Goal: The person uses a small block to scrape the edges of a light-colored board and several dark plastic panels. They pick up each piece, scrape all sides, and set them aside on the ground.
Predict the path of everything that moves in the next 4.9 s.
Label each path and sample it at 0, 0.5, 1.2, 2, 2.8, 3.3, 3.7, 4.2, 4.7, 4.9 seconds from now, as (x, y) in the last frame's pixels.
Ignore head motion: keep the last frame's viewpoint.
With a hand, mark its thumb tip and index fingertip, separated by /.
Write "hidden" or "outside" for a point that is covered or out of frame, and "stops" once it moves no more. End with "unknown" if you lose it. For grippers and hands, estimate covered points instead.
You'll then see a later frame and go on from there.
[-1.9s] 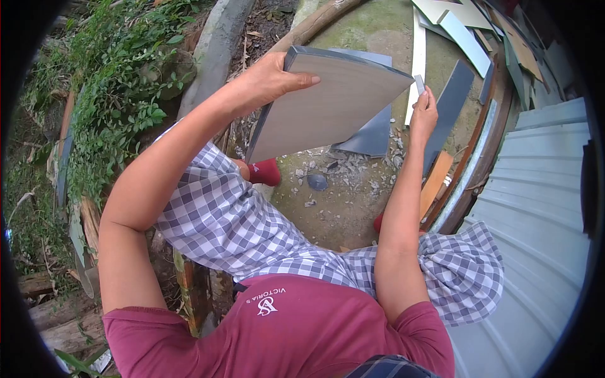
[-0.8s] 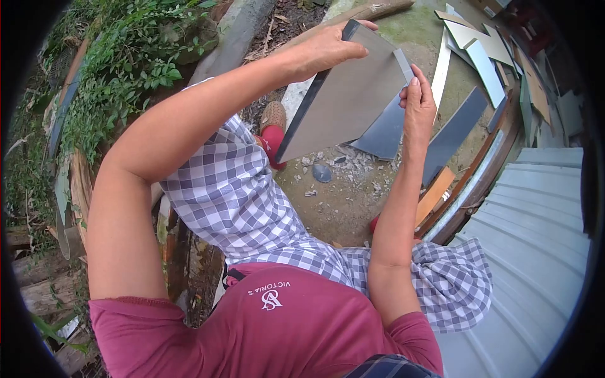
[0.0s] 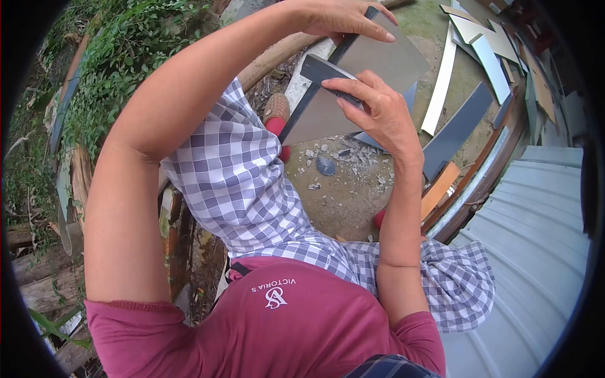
light wood-grain square board: (364, 61) (340, 78) (340, 81) (372, 107) (364, 86) (371, 64) (402, 76) (409, 91) (414, 88) (414, 88)
small gray sanding block: (329, 76) (305, 149) (392, 120) (394, 39) (377, 136) (418, 135) (428, 167) (440, 193) stops
left hand: (398, 39)/(391, 30) (359, 21)/(370, 15) (341, 16)/(346, 11) (382, 62)/(379, 62) (347, 44)/(339, 50) outside/(326, 7) (354, 51)/(359, 57) (366, 98)/(361, 104) (421, 163)/(415, 163) (413, 165)/(407, 166)
right hand: (344, 104)/(332, 86) (327, 158)/(314, 157) (392, 129)/(395, 117) (414, 44)/(400, 38) (382, 135)/(380, 136) (425, 139)/(420, 135) (440, 171)/(432, 166) (441, 190)/(440, 184) stops

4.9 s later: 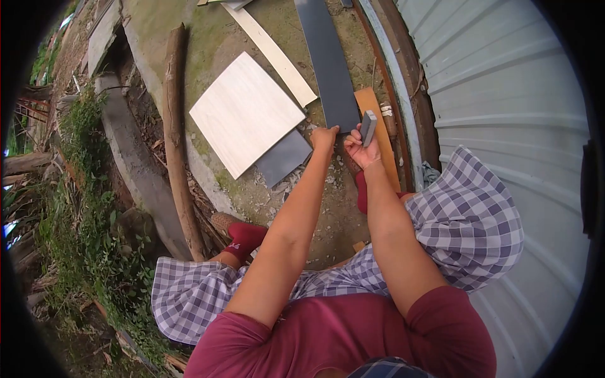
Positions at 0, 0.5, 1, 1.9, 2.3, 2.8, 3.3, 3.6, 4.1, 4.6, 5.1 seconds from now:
long dark glossy panel: (327, 64) (298, 50) (177, 50) (142, 248) (155, 245) (154, 243) (147, 235) (144, 233) (133, 231) (128, 187) (139, 185)
small gray sanding block: (369, 128) (369, 128) (366, 128) (100, 278) (143, 215) (292, 82) (120, 255) (122, 263) (121, 295) (82, 332) (88, 363)
left hand: (333, 129)/(330, 135) (276, 90)/(277, 94) (84, 109)/(97, 99) (112, 301)/(108, 283) (125, 296)/(122, 281) (125, 309)/(119, 290) (111, 315)/(112, 293) (109, 323)/(109, 300) (118, 365)/(92, 321) (95, 337)/(85, 310) (85, 336)/(77, 313)
right hand: (367, 124)/(359, 125) (366, 127)/(358, 128) (365, 124)/(357, 126) (100, 283)/(94, 259) (145, 216)/(138, 198) (294, 85)/(293, 75) (131, 276)/(118, 234) (131, 286)/(120, 242) (126, 317)/(107, 268) (86, 350)/(70, 303) (93, 374)/(74, 358)

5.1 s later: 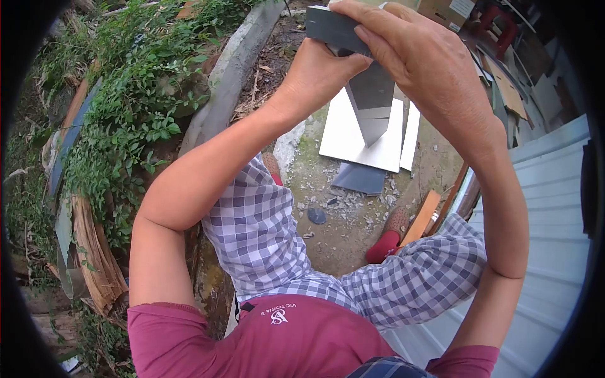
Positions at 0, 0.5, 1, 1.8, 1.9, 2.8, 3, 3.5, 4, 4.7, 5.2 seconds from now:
long dark glossy panel: (372, 94) (379, 85) (351, 88) (350, 93) (347, 90) (344, 97) (349, 98) (356, 95) (344, 100) (369, 103) (365, 102)
small gray sanding block: (338, 30) (408, 45) (385, 128) (372, 160) (375, 150) (352, 141) (368, 158) (398, 114) (370, 66) (385, 124) (385, 144)
left hand: (371, 55)/(363, 49) (373, 68)/(364, 64) (334, 78)/(322, 75) (312, 61)/(316, 66) (309, 57)/(314, 65) (313, 63)/(309, 61) (316, 64)/(310, 62) (323, 66)/(325, 57) (347, 80)/(347, 64) (338, 80)/(339, 68) (329, 74)/(329, 65)
right hand: (369, 42)/(358, 17) (415, 37)/(406, 26) (389, 130)/(389, 125) (379, 160)/(376, 156) (383, 150)/(377, 146) (363, 136)/(360, 134) (375, 157)/(376, 157) (406, 123)/(400, 114) (376, 81)/(381, 57) (387, 127)/(390, 121) (388, 147)/(391, 144)

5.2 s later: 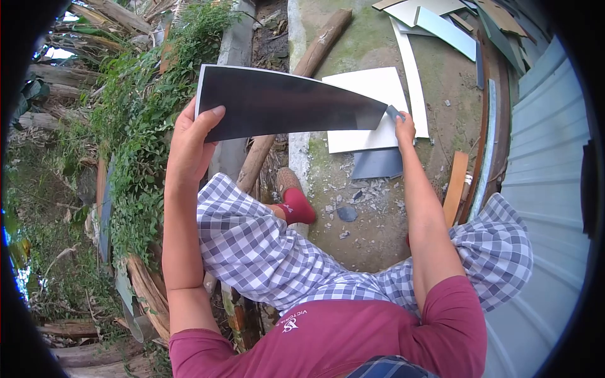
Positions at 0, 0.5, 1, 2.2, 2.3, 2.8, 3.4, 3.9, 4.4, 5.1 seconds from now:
long dark glossy panel: (288, 104) (282, 104) (269, 99) (270, 108) (265, 101) (264, 88) (270, 92) (266, 77) (269, 90) (274, 89)
small gray sanding block: (394, 112) (373, 142) (231, 147) (380, 134) (385, 128) (369, 99) (152, 63) (269, 13) (382, 93) (387, 120)
left hand: (218, 108)/(225, 90) (214, 104)/(221, 90) (207, 93)/(221, 85) (205, 90)/(207, 66) (193, 79)/(207, 68) (204, 77)/(206, 76) (209, 53)/(223, 44) (223, 69)/(232, 60) (213, 89)/(222, 82) (201, 87)/(216, 84)
right hand: (398, 115)/(402, 111) (380, 139)/(379, 135) (251, 152)/(241, 136) (388, 132)/(390, 130) (393, 128)/(395, 126) (382, 102)/(380, 98) (163, 47)/(153, 31) (289, 16)/(287, 5) (386, 97)/(389, 92) (394, 118)/(395, 115)

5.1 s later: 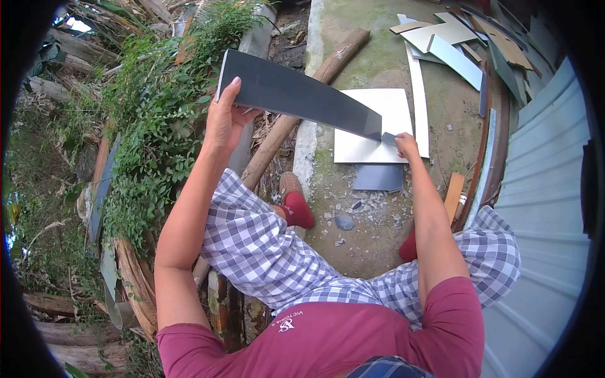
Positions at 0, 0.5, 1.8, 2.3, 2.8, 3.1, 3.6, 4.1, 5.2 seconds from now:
long dark glossy panel: (301, 95) (295, 97) (308, 98) (315, 98) (313, 98) (312, 96) (279, 89) (297, 83) (310, 89)
small gray sanding block: (389, 140) (271, 135) (397, 139) (391, 136) (383, 154) (388, 143) (273, 49) (322, 32) (391, 131)
left hand: (237, 80)/(248, 81) (234, 78)/(247, 79) (242, 81)/(250, 78) (247, 80)/(258, 74) (245, 78)/(255, 73) (254, 81)/(259, 75) stops
right hand: (396, 138)/(397, 136) (284, 136)/(283, 132) (406, 143)/(409, 140) (397, 141)/(401, 137) (382, 164)/(387, 156) (384, 147)/(385, 151) (283, 66)/(293, 46) (329, 41)/(339, 35) (393, 133)/(399, 138)

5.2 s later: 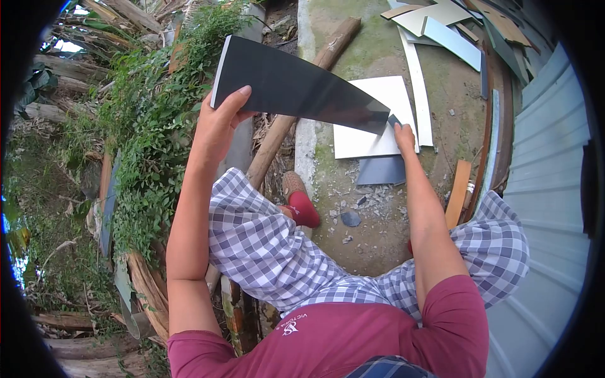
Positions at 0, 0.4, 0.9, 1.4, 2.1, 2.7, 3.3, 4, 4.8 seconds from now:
long dark glossy panel: (301, 89) (294, 90) (280, 86) (287, 90) (291, 88) (283, 91) (289, 86) (295, 87) (288, 85)
small gray sanding block: (394, 121) (360, 152) (263, 125) (345, 138) (387, 114) (256, 47) (324, 49) (394, 129) (370, 139)
left hand: (245, 87)/(249, 79) (238, 84)/(248, 79) (223, 83)/(248, 88) (217, 78)/(247, 79) (229, 79)/(247, 81) (248, 77)/(256, 75) (253, 86)/(255, 80) (252, 84)/(257, 83) (245, 79)/(251, 77)
right hand: (396, 123)/(403, 127) (366, 150)/(375, 152) (278, 129)/(288, 119) (350, 133)/(357, 131) (396, 108)/(403, 113) (275, 58)/(294, 41) (333, 62)/(342, 59) (395, 136)/(403, 140) (374, 142)/(381, 149)

